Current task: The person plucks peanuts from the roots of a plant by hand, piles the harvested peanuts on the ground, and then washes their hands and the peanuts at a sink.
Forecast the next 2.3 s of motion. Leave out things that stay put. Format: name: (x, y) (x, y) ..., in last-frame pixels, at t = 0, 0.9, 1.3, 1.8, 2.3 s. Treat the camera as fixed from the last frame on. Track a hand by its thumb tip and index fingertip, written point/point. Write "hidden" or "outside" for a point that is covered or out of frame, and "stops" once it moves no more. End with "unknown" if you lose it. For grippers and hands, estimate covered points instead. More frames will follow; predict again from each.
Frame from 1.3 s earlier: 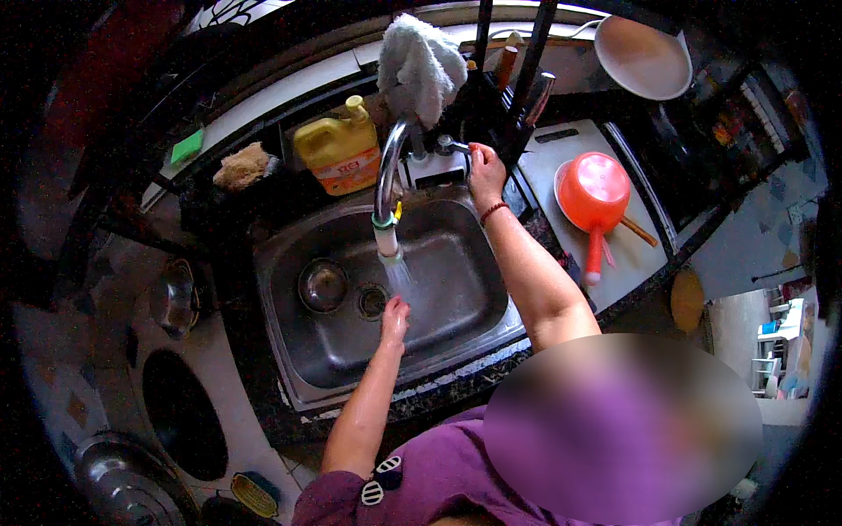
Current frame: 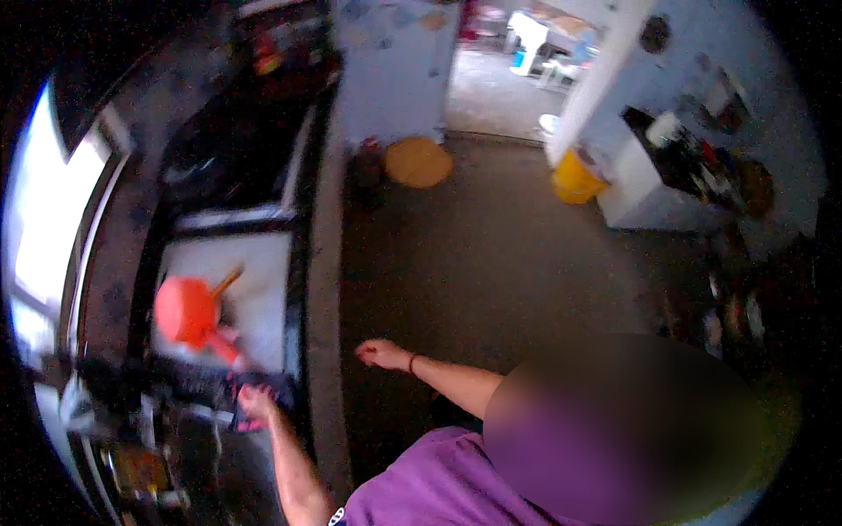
left hand: (247, 385)/(243, 383) (379, 265)/(375, 259) (351, 232)/(346, 231) (426, 181)/(420, 182) (454, 103)/(452, 105)
right hand: (361, 356)/(356, 354) (528, 325)/(527, 328) (539, 306)/(540, 310) (579, 205)/(580, 209) (559, 171)/(559, 174)

